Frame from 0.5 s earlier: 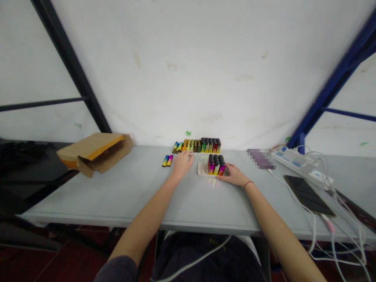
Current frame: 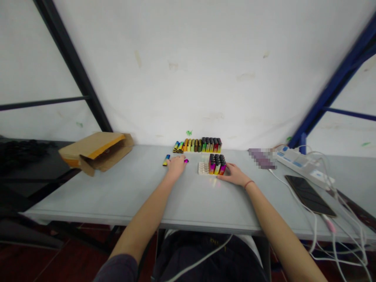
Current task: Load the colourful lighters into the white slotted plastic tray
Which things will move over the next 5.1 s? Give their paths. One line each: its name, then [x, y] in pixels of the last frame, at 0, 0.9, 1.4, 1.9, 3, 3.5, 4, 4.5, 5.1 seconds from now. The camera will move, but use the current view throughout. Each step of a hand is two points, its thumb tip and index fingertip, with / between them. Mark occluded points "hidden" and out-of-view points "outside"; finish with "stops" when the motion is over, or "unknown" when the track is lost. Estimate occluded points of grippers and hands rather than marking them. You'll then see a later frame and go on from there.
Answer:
magenta and yellow lighter: [184, 161] [189, 160] [185, 158] [187, 159] [195, 159] [200, 152] [202, 157] [206, 160] [208, 159]
left hand: [185, 162]/[185, 160] [194, 157]/[191, 164] [191, 154]/[189, 161] [190, 157]/[190, 163] [199, 157]/[198, 156] [204, 151]/[204, 146] [204, 156]/[204, 149] [207, 159]/[209, 154] [205, 159]/[208, 150]

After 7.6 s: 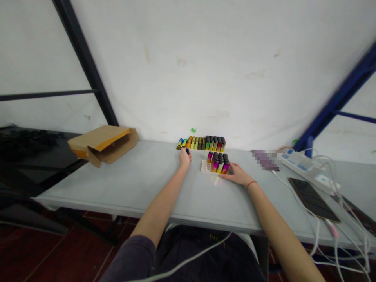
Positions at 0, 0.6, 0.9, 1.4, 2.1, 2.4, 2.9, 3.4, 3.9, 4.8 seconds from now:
blue and yellow lighter: [187, 152] [185, 152] [189, 151] [209, 157] stops
magenta and yellow lighter: hidden hidden hidden hidden hidden hidden [185, 144] [185, 145] [183, 152] [194, 158]
red and yellow lighter: hidden hidden hidden hidden hidden hidden hidden hidden [180, 155] [186, 159]
blue and yellow lighter: hidden hidden hidden hidden hidden hidden [170, 142] [168, 143] [166, 150] [167, 150]
left hand: [184, 145]/[189, 152] [181, 145]/[187, 152] [187, 142]/[191, 148] [210, 153]/[210, 151] [191, 143]/[192, 138] [184, 145]/[184, 141] [187, 149]/[185, 143] [187, 150]/[185, 145] [183, 158]/[185, 153] [191, 163]/[192, 154]

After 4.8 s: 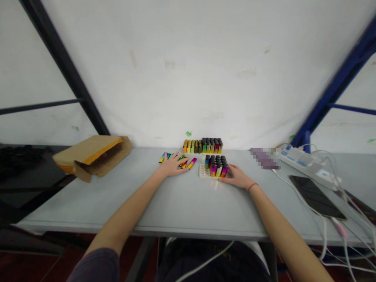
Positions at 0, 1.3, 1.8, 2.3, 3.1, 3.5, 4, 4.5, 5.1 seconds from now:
magenta and yellow lighter: [192, 163] [196, 162] [190, 160] [190, 161] [194, 161] [203, 162] [208, 164] stops
red and yellow lighter: [184, 164] [184, 163] [184, 163] [184, 163] [184, 163] [184, 163] [184, 163] [189, 161] [193, 160]
left hand: [189, 168]/[190, 158] [197, 154]/[198, 160] [185, 152]/[191, 162] [186, 155]/[191, 162] [191, 153]/[196, 160] [203, 158]/[205, 156] [207, 163]/[208, 158] [190, 158]/[190, 158] [194, 161]/[195, 160]

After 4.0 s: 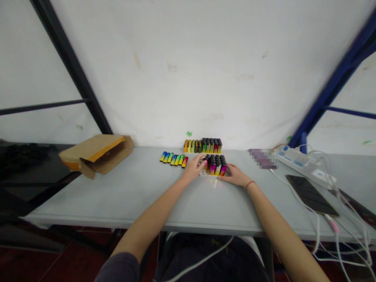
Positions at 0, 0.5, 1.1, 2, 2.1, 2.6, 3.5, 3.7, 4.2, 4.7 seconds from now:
red and yellow lighter: [184, 162] [189, 161] [193, 159] [190, 160] [188, 160] [189, 160] [205, 165] [207, 165] stops
left hand: [206, 162]/[207, 157] [190, 158]/[190, 157] [194, 160]/[195, 160] [188, 152]/[190, 161] [187, 153]/[190, 161] [187, 154]/[190, 161] [205, 161]/[206, 157] [208, 164]/[208, 160] [208, 164]/[208, 160] [184, 164]/[179, 154]

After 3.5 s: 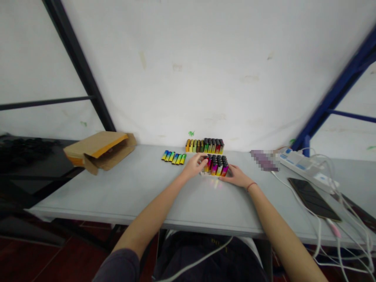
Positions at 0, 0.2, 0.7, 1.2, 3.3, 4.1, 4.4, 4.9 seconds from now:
red and yellow lighter: [206, 164] [208, 165] [208, 165] [208, 167] [208, 167] [215, 164] stops
blue and yellow lighter: [164, 155] [164, 155] [164, 155] [165, 154] [183, 151] [206, 158] [203, 160] [200, 159]
left hand: [207, 160]/[208, 157] [209, 163]/[210, 160] [209, 164]/[209, 159] [185, 163]/[181, 153] [188, 148]/[189, 153] [204, 149]/[207, 156] [200, 151]/[204, 161] [197, 151]/[201, 160]
right hand: [219, 178]/[221, 165] [219, 178]/[221, 166] [219, 178]/[221, 166] [219, 178]/[221, 166] [219, 178]/[221, 165] [225, 176]/[227, 161] stops

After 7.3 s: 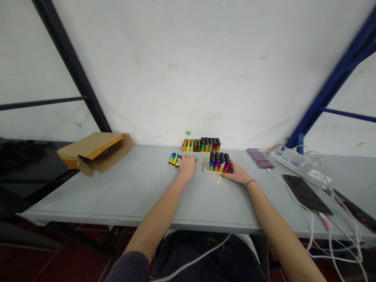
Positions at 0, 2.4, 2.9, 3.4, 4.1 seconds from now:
green and yellow lighter: [195, 160] [192, 158] [204, 157] [206, 159] [208, 160]
left hand: [195, 161]/[194, 161] [190, 150]/[194, 158] [205, 156]/[206, 153] [206, 159]/[207, 152] [187, 157]/[188, 158]

